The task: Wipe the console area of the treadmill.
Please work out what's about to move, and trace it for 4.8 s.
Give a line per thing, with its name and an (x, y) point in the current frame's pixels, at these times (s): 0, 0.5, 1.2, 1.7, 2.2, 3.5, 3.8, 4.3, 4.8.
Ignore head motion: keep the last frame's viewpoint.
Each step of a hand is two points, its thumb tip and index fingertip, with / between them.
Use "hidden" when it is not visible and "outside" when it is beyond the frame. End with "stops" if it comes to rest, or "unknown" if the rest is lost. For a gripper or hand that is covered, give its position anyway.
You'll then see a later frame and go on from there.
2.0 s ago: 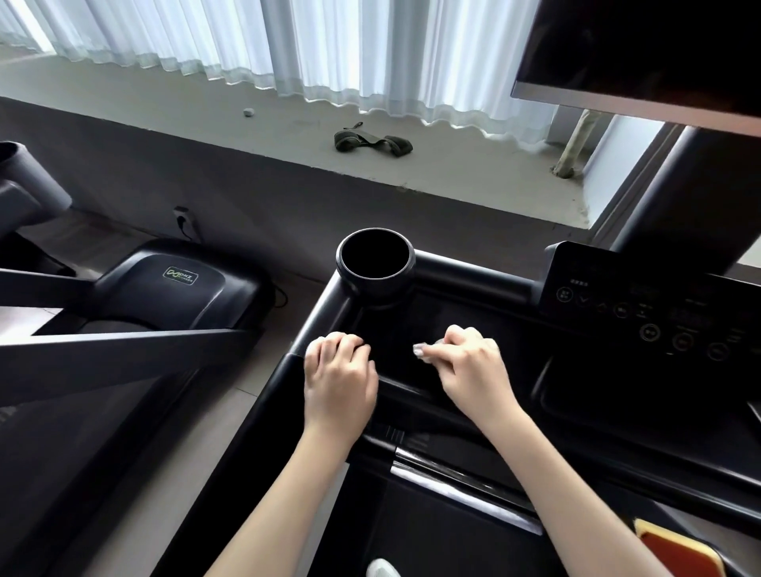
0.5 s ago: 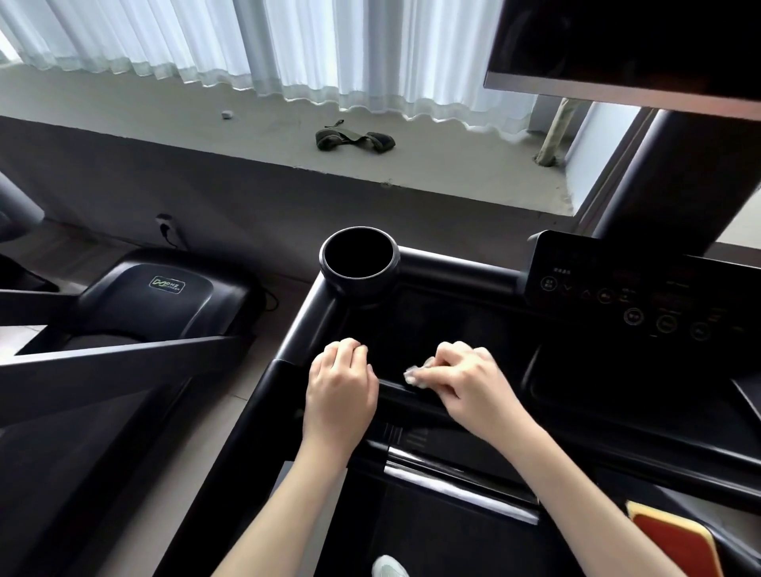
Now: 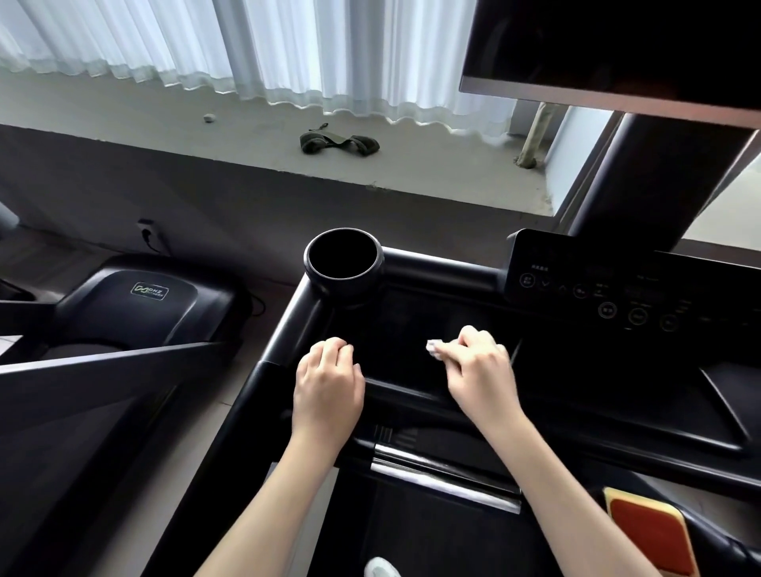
crumpled white wipe: (434, 347) (444, 306) (454, 341) (439, 387) (491, 341) (469, 376) (463, 392) (512, 400) (517, 398)
left hand: (351, 369)/(346, 355) (384, 371)/(380, 356) (381, 375)/(377, 356) (381, 375)/(377, 357) (380, 378)/(376, 359) (399, 377)/(391, 360) (399, 376)/(391, 361) (407, 383)/(405, 362) (454, 390)/(453, 371)
right hand: (441, 359)/(432, 353) (459, 320)/(453, 316) (464, 342)/(453, 342) (454, 395)/(431, 392) (506, 352)/(491, 342) (488, 384)/(468, 385) (487, 407)/(465, 400) (531, 407)/(509, 405) (529, 410)/(520, 401)

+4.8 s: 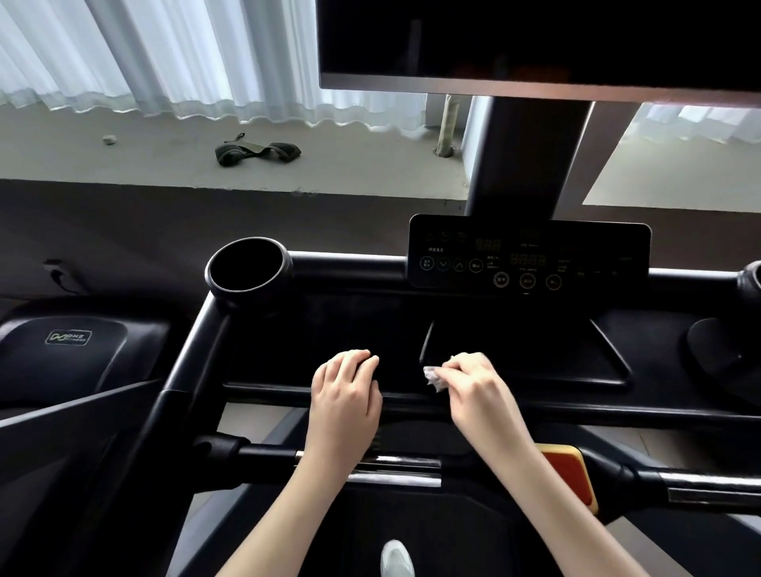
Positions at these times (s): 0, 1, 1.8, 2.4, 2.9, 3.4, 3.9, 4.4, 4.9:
crumpled white wipe: (434, 377) (445, 305) (466, 319) (439, 362) (458, 364) (459, 386) (489, 357) (472, 355) (505, 330)
left hand: (371, 381)/(372, 363) (371, 381)/(372, 363) (371, 381)/(371, 364) (371, 381)/(371, 364) (370, 381)/(370, 365) (373, 380)/(369, 363) (418, 381)/(417, 361) stops
right hand: (447, 386)/(437, 379) (458, 331)/(452, 314) (477, 354)/(466, 330) (449, 377)/(442, 373) (462, 372)/(456, 378) (470, 396)/(462, 397) (501, 377)/(492, 366) (491, 382)/(480, 369) (517, 360)/(508, 353)

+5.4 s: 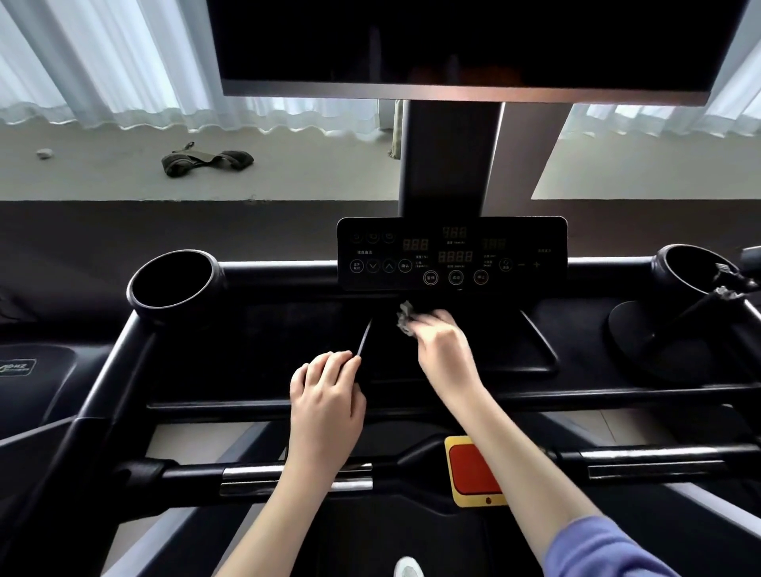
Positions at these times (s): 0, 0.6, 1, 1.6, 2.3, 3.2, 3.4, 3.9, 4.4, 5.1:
crumpled white wipe: (405, 318) (460, 307) (433, 333) (428, 367) (430, 388) (470, 313) (471, 310) (471, 310) (486, 324) (501, 374)
left hand: (350, 386)/(354, 364) (351, 384)/(354, 365) (351, 384)/(354, 364) (352, 383)/(353, 363) (369, 382)/(368, 356) (403, 386)/(405, 367) (404, 386)/(406, 368) (403, 386)/(404, 366) (411, 385)/(405, 368) (411, 387)/(405, 371)
right hand: (423, 343)/(407, 328) (473, 340)/(459, 328) (448, 350)/(434, 342) (448, 383)/(432, 373) (453, 401)/(433, 399) (479, 342)/(468, 332) (484, 331)/(473, 319) (487, 338)/(472, 322) (506, 346)/(491, 335) (520, 390)/(507, 386)

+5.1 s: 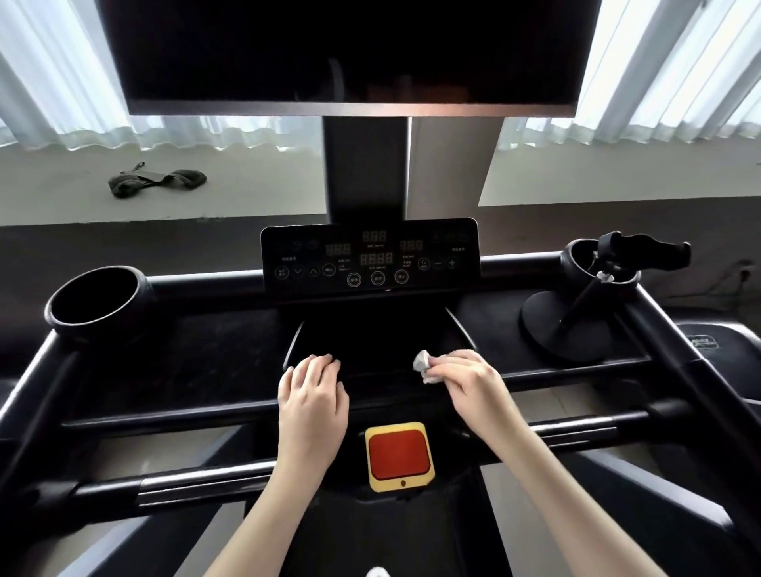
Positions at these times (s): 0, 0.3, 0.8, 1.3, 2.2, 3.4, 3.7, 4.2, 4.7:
crumpled white wipe: (424, 366) (419, 376) (450, 362) (449, 343) (449, 330) (458, 316) (463, 322) (480, 347) (487, 353)
left hand: (336, 385)/(334, 371) (335, 395)/(334, 372) (350, 392)/(348, 370) (350, 387)/(348, 371) (389, 373)/(390, 356) (406, 367)/(401, 348) stops
right hand: (442, 380)/(429, 377) (437, 382)/(423, 381) (463, 384)/(451, 372) (462, 369)/(448, 334) (451, 336)/(449, 332) (471, 330)/(457, 326) (471, 340)/(460, 330) (492, 357)/(479, 351) (490, 372)/(485, 367)

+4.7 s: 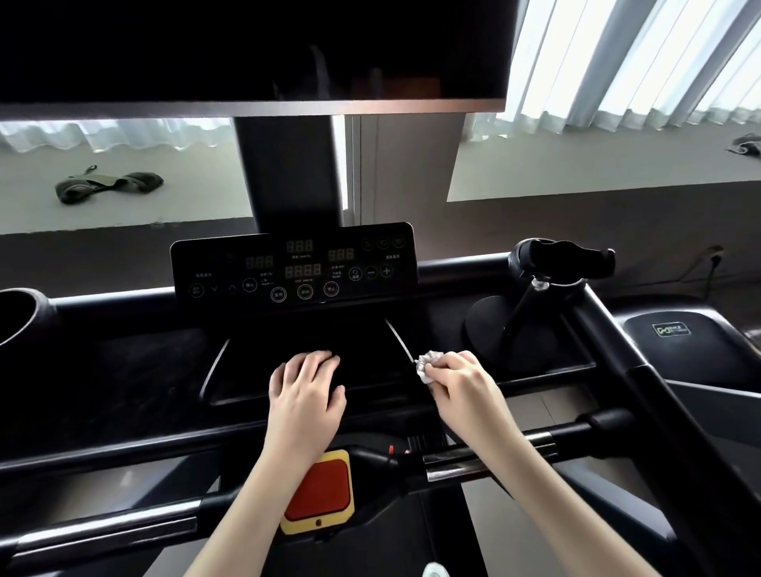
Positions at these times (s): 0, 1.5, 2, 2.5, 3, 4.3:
crumpled white wipe: (427, 365) (452, 292) (444, 332) (445, 363) (472, 368) (557, 321)
left hand: (340, 386)/(335, 363) (382, 366)/(380, 357) (380, 365)/(380, 357) (379, 369)/(379, 357) (381, 367)/(378, 357) (422, 374)/(421, 360)
right hand: (430, 385)/(424, 381) (454, 318)/(449, 311) (453, 357)/(442, 349) (455, 381)/(444, 380) (479, 394)/(469, 387) (561, 341)/(550, 336)

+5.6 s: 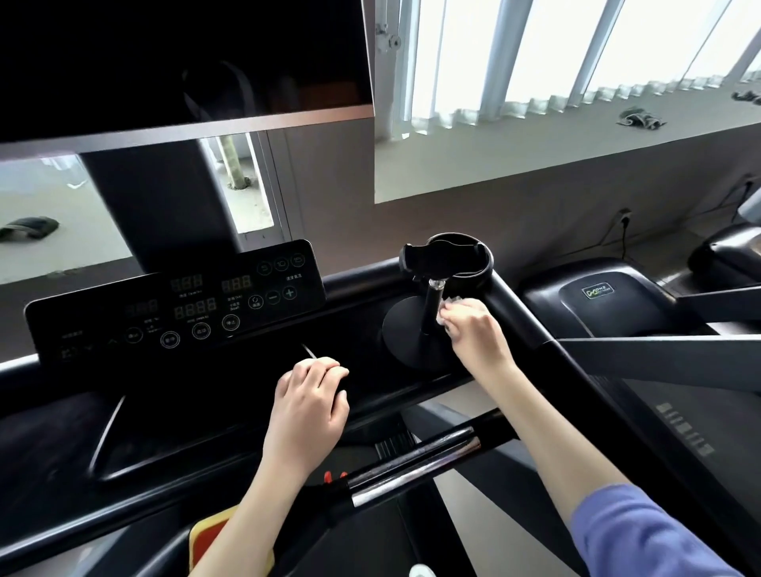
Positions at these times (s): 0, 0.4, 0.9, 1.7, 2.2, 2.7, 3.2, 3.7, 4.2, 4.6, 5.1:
crumpled white wipe: (445, 310) (422, 302) (441, 337) (399, 346) (393, 342) (387, 338) (407, 355) (335, 334) (294, 301) (296, 298) (284, 269)
left hand: (340, 393)/(342, 378) (341, 393)/(343, 378) (341, 392)/(343, 377) (340, 393)/(342, 378) (342, 393)/(344, 377) (339, 394)/(343, 377) (292, 403)/(295, 383) (292, 403)/(296, 384) (291, 403)/(293, 382) (208, 440)/(196, 416) (205, 439)/(197, 414)
right hand: (455, 326)/(442, 322) (432, 314)/(424, 314) (449, 353)/(444, 349) (409, 358)/(407, 365) (406, 316)/(401, 312) (389, 366)/(397, 348) (403, 376)/(400, 369) (346, 336)/(336, 333) (292, 313)/(294, 299) (301, 308)/(293, 296) (293, 282)/(280, 274)

